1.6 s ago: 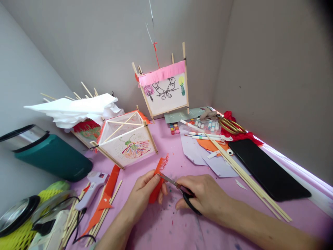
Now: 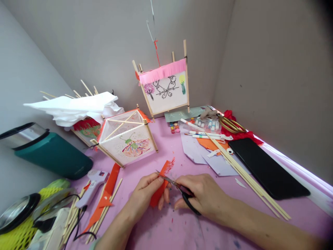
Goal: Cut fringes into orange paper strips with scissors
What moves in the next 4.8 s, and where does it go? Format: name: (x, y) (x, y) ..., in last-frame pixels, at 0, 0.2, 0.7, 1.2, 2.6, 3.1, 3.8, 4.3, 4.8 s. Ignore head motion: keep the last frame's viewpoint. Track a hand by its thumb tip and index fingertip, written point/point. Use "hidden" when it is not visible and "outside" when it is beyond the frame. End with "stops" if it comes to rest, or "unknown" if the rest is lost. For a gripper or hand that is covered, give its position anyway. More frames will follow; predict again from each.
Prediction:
fringed orange paper strip: (161, 183) (161, 183) (160, 183) (158, 178) (158, 177) (160, 179) (161, 181) (164, 186) (163, 187)
left hand: (166, 178)/(170, 187) (166, 178)/(171, 187) (165, 179)/(170, 189) (164, 175)/(166, 185) (164, 174)/(167, 182) (166, 176)/(168, 184) (167, 178)/(168, 186) (169, 182)/(174, 193) (168, 182)/(173, 194)
right hand: (173, 206)/(177, 192) (174, 208)/(178, 193) (175, 206)/(178, 191) (176, 211)/(181, 193) (174, 203)/(180, 193) (175, 208)/(179, 192) (175, 208)/(177, 193) (173, 213)/(178, 194) (173, 211)/(177, 194)

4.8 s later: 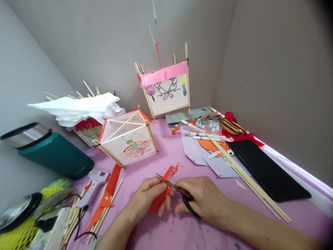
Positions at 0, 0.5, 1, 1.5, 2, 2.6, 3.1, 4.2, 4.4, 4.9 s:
black-handled scissors: (179, 192) (181, 188) (185, 190) (187, 190) (185, 193) (179, 192) stops
fringed orange paper strip: (164, 187) (165, 181) (164, 181) (162, 183) (160, 186) (164, 187) (162, 188) (158, 182) stops
left hand: (168, 183)/(174, 195) (170, 182)/(171, 187) (166, 194)/(166, 196) (103, 246)/(98, 235) outside (171, 182)/(170, 193) (167, 183)/(167, 193) (163, 178)/(163, 188) (163, 178)/(163, 190) (161, 177)/(163, 191)
right hand: (173, 212)/(178, 195) (175, 207)/(180, 192) (178, 208)/(178, 197) (177, 203)/(178, 195) (176, 208)/(177, 198) (173, 212)/(179, 199) (172, 215)/(179, 199) (171, 210)/(177, 199) stops

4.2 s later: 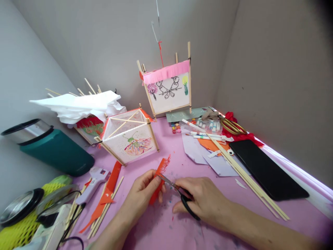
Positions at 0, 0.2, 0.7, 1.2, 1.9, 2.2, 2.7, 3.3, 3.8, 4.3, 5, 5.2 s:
left hand: (164, 175)/(164, 185) (164, 176)/(164, 187) (161, 175)/(164, 188) (165, 178)/(166, 190) (166, 180)/(165, 193) (166, 180)/(167, 194) (164, 177)/(164, 187) (164, 176)/(164, 185) (162, 176)/(163, 186) (161, 176)/(162, 188) (166, 179)/(166, 189) (165, 179)/(166, 189)
right hand: (172, 207)/(177, 197) (172, 208)/(175, 195) (173, 208)/(177, 197) (172, 211)/(177, 195) (170, 210)/(179, 197) (171, 207)/(178, 196) (172, 213)/(179, 196) (173, 206)/(177, 195) (171, 208)/(175, 194) (172, 208)/(175, 195) (171, 215)/(179, 198) (169, 207)/(178, 198)

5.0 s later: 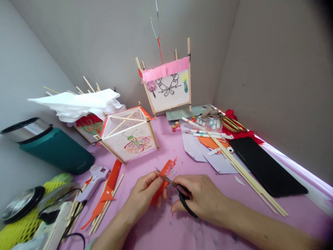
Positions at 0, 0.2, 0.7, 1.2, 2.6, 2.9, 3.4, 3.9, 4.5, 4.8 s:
fringed orange paper strip: (162, 181) (161, 181) (160, 183) (160, 182) (157, 175) (157, 175) (159, 177) (161, 179) stops
right hand: (170, 212)/(179, 195) (169, 204)/(178, 195) (169, 202)/(177, 195) (170, 207)/(175, 194) (170, 203)/(174, 190) (171, 202)/(176, 193) (171, 207)/(175, 192) stops

